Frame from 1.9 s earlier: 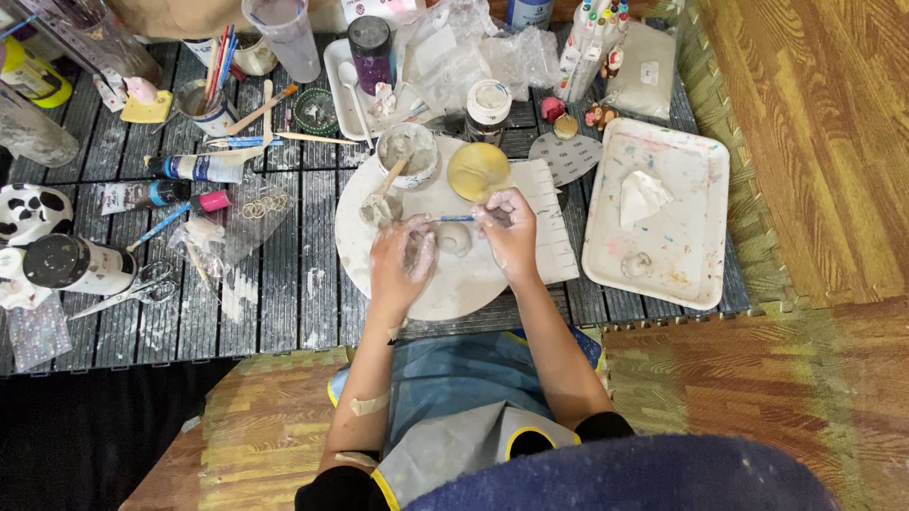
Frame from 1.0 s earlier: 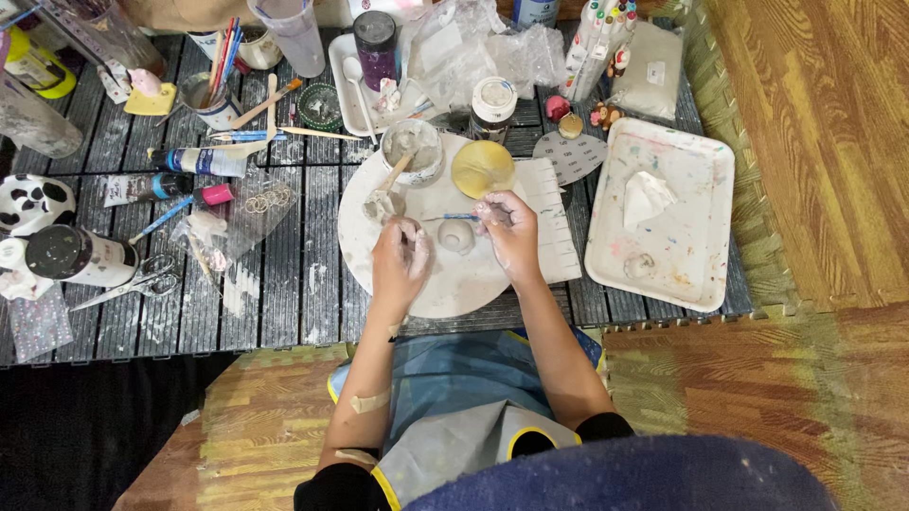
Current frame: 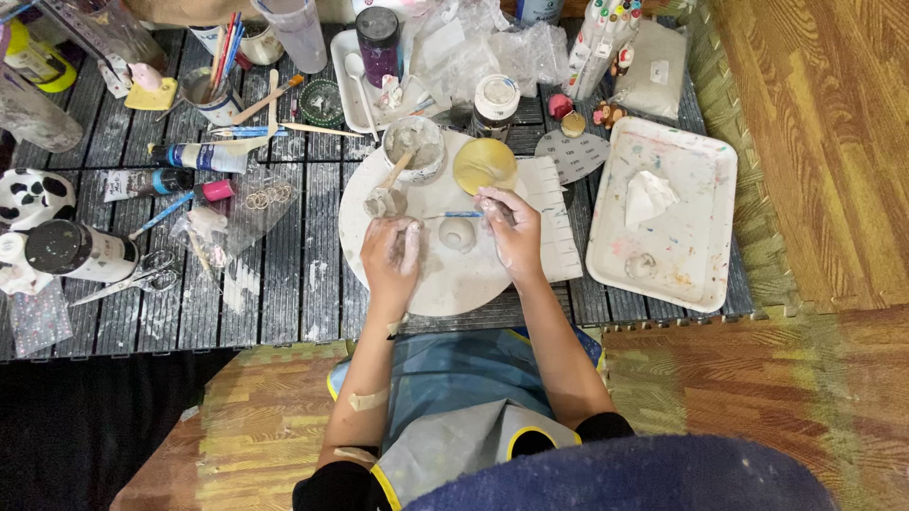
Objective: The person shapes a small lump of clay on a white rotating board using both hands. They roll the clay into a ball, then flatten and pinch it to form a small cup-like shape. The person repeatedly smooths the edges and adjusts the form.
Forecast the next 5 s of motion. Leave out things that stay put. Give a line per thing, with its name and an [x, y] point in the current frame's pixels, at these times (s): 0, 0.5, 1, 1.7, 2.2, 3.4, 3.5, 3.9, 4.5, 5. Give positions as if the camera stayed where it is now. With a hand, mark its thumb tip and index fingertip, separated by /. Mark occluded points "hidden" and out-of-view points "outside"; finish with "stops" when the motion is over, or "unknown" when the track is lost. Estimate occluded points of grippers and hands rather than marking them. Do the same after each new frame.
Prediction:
small pinch of grey clay: hidden hidden hidden hidden [410, 269] hidden hidden [440, 251] [441, 260] [444, 263]
left hand: [416, 227]/[414, 225] [408, 222]/[412, 209] [347, 203]/[403, 156] [362, 231]/[414, 189] [341, 231]/[401, 182] [434, 250]/[431, 232] [443, 255]/[439, 238] [446, 263]/[434, 247] [445, 277]/[435, 252] [449, 284]/[438, 243]
right hand: [484, 208]/[482, 193] [467, 221]/[471, 212] [421, 270]/[430, 198] [402, 270]/[374, 171] [418, 281]/[414, 263] [488, 224]/[485, 215] [483, 233]/[481, 219] [461, 261]/[451, 250] [460, 274]/[449, 266] [463, 279]/[454, 267]

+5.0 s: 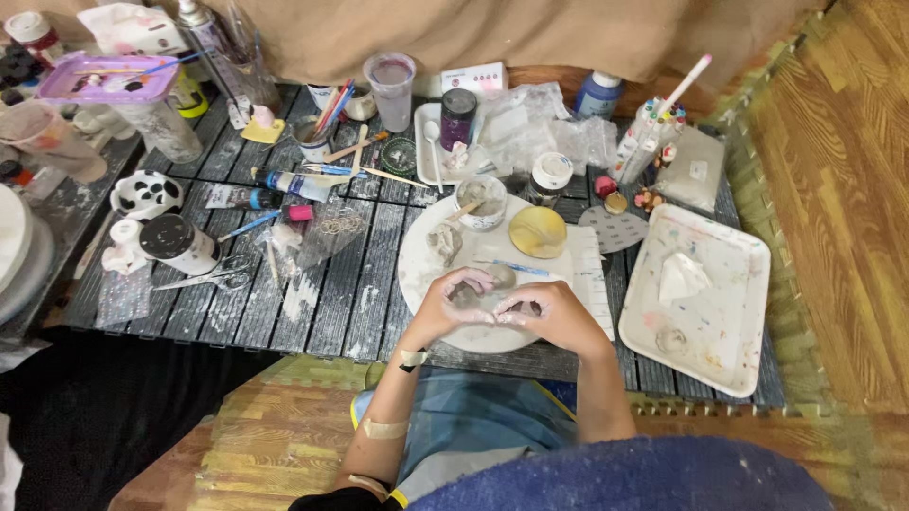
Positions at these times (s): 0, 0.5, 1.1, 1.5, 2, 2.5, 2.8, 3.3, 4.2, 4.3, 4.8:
small pinch of grey clay: [491, 302] [506, 294] [524, 282] [535, 283] [539, 289] [539, 289] [536, 290] [534, 289] [541, 291] stops
left hand: [492, 323]/[488, 285] [468, 293]/[478, 284] [508, 298]/[512, 287] [530, 297]/[535, 291] [535, 306]/[537, 294] [530, 302]/[534, 298] [532, 298]/[535, 291] [521, 289]/[536, 292] [537, 304]/[540, 294] [539, 307]/[539, 296] [532, 303]/[537, 296]
right hand: [507, 320]/[501, 307] [583, 268]/[585, 255] [529, 292]/[534, 278] [538, 294]/[537, 276] [547, 298]/[552, 281] [545, 301]/[551, 281] [543, 299]/[547, 279] [545, 297]/[550, 281] [548, 302]/[551, 284] [547, 305]/[550, 284] [544, 297]/[553, 282]

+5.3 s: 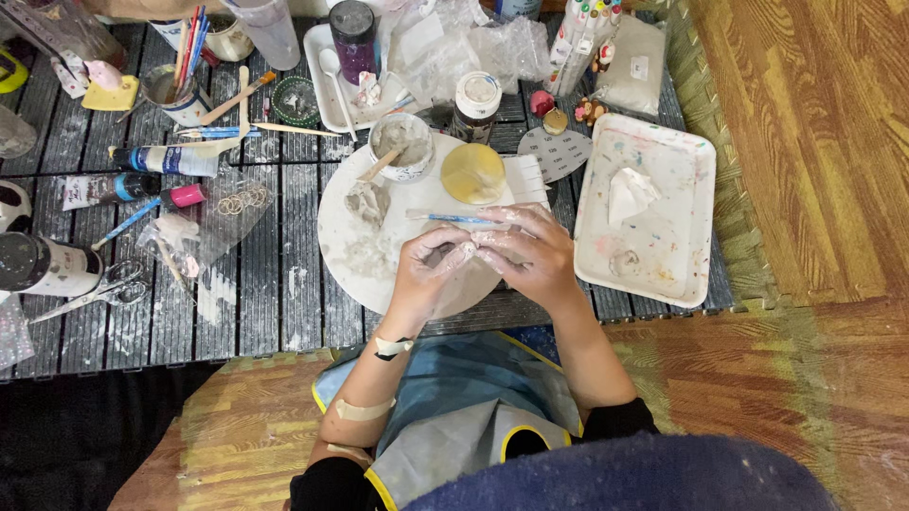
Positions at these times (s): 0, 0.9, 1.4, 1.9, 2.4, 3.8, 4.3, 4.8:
small pinch of grey clay: [472, 241] [469, 250] [471, 252] [468, 248] [468, 251] [470, 251] [476, 262] [478, 264]
left hand: [468, 251]/[471, 243] [468, 259]/[471, 257] [467, 261]/[471, 258] [468, 259]/[468, 250] [463, 260]/[470, 252] [468, 263]/[469, 254] [473, 274]/[471, 258] [477, 283]/[474, 264]
right hand: [477, 247]/[481, 233] [474, 261]/[472, 242] [472, 261]/[479, 239] [470, 261]/[473, 242] [469, 263]/[474, 243] [469, 255]/[473, 243] [488, 270]/[487, 255] [493, 270]/[482, 262]

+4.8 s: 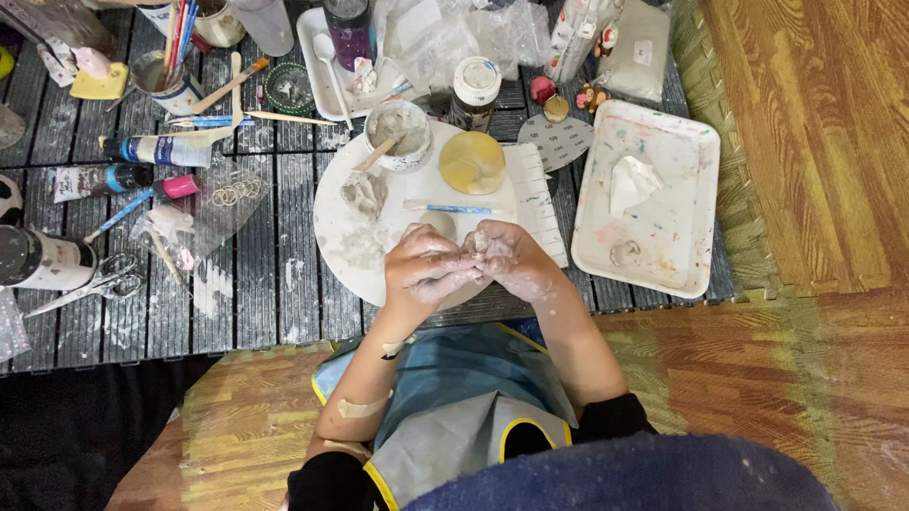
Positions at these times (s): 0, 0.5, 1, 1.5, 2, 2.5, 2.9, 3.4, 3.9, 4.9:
small pinch of grey clay: [479, 257] [481, 260] [481, 250] [479, 247] [478, 244] [474, 252] [482, 257] [487, 265] [475, 252] [450, 274]
left hand: [478, 276]/[475, 257] [480, 280]/[479, 263] [471, 267]/[472, 249] [469, 265]/[467, 244] [468, 263]/[460, 236] [466, 260]/[464, 245] [476, 269]/[476, 255] [479, 279]/[482, 266] [470, 266]/[464, 241] [446, 280]/[441, 270]
right hand: [494, 263]/[484, 254] [492, 270]/[485, 255] [485, 258]/[493, 240] [487, 253]/[492, 239] [487, 247]/[493, 235] [485, 251]/[485, 239] [491, 261]/[483, 244] [495, 266]/[485, 250] [485, 259]/[481, 242] [457, 284]/[460, 274]

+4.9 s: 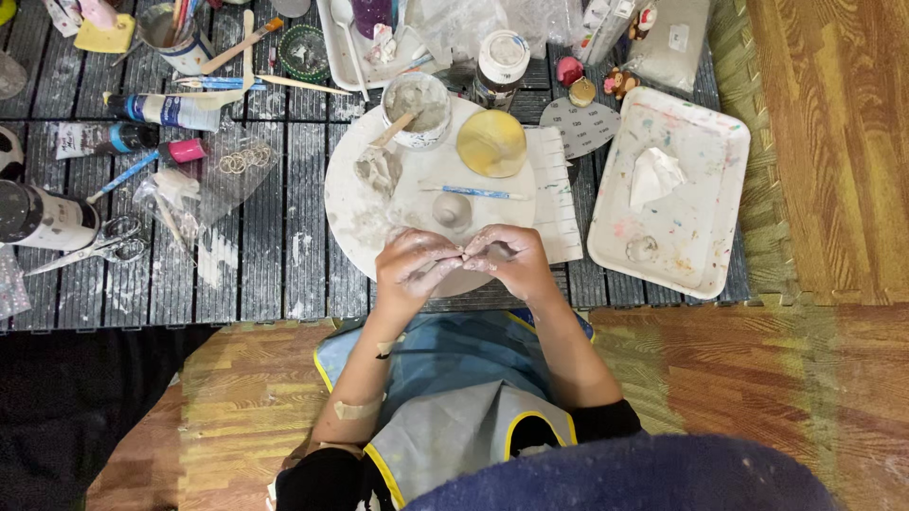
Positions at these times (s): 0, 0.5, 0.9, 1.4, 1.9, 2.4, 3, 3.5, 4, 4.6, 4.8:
small pinch of grey clay: [463, 255] [453, 263] [451, 254] [446, 260] [448, 259] [445, 260] [448, 260] [473, 206] [454, 212] stops
left hand: [459, 262]/[455, 251] [449, 269]/[448, 255] [448, 261]/[446, 251] [443, 265]/[436, 252] [443, 267]/[436, 254] [442, 267]/[435, 256] [444, 267]/[437, 254] [419, 242]/[420, 238] [414, 238]/[414, 232] [417, 240]/[417, 234] [422, 240]/[426, 237]
right hand: [469, 265]/[473, 255] [469, 268]/[465, 262] [462, 261]/[461, 251] [461, 267]/[458, 260] [461, 265]/[460, 258] [457, 269]/[457, 256] [460, 268]/[458, 258] [479, 211]/[480, 202] [463, 217]/[459, 209] [465, 218]/[459, 209] [486, 209]/[480, 193]

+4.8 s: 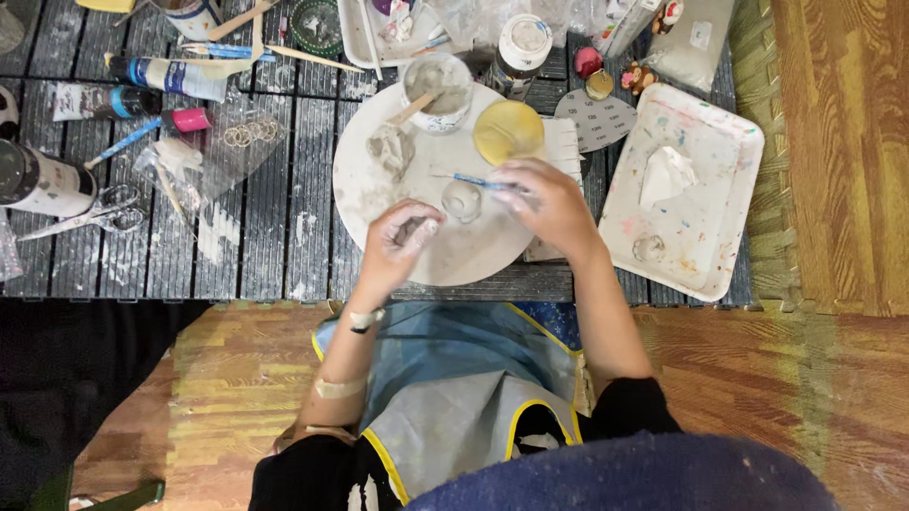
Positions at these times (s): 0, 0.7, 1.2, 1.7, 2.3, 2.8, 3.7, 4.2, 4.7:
small pinch of grey clay: [475, 194] [491, 178] [485, 176] [485, 173] [486, 173] [487, 174] [487, 174] [486, 175] hidden
left hand: [436, 224]/[440, 221] [449, 239]/[446, 221] stops
right hand: [503, 197]/[499, 180] [500, 190]/[498, 169] [489, 183]/[489, 168] [491, 183]/[491, 168] [493, 186]/[491, 168] [496, 185]/[491, 166] [494, 183]/[491, 164] [490, 180]/[488, 171] [498, 176]/[500, 164]

